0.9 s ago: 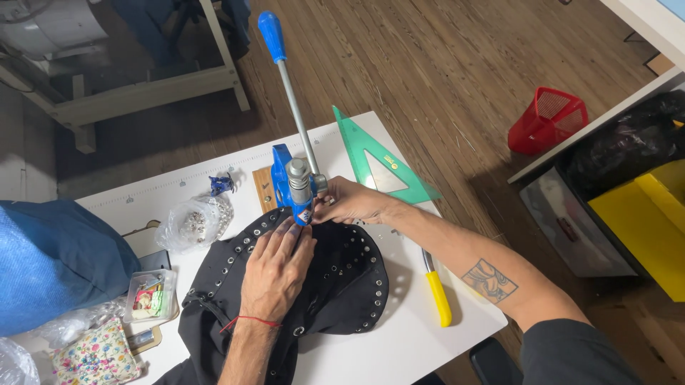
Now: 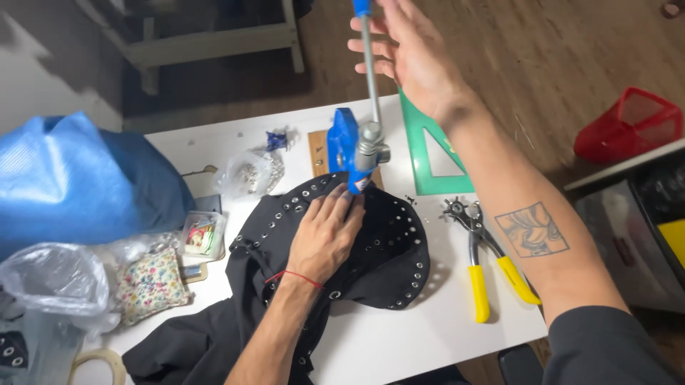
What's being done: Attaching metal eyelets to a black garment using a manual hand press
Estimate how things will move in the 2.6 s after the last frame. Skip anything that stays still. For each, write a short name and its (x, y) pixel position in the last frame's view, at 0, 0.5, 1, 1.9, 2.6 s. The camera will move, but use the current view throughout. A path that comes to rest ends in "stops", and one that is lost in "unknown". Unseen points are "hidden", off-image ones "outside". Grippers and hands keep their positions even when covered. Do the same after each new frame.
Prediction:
metal press lever with blue grip: (368, 49) hidden hidden (422, 155) (447, 94)

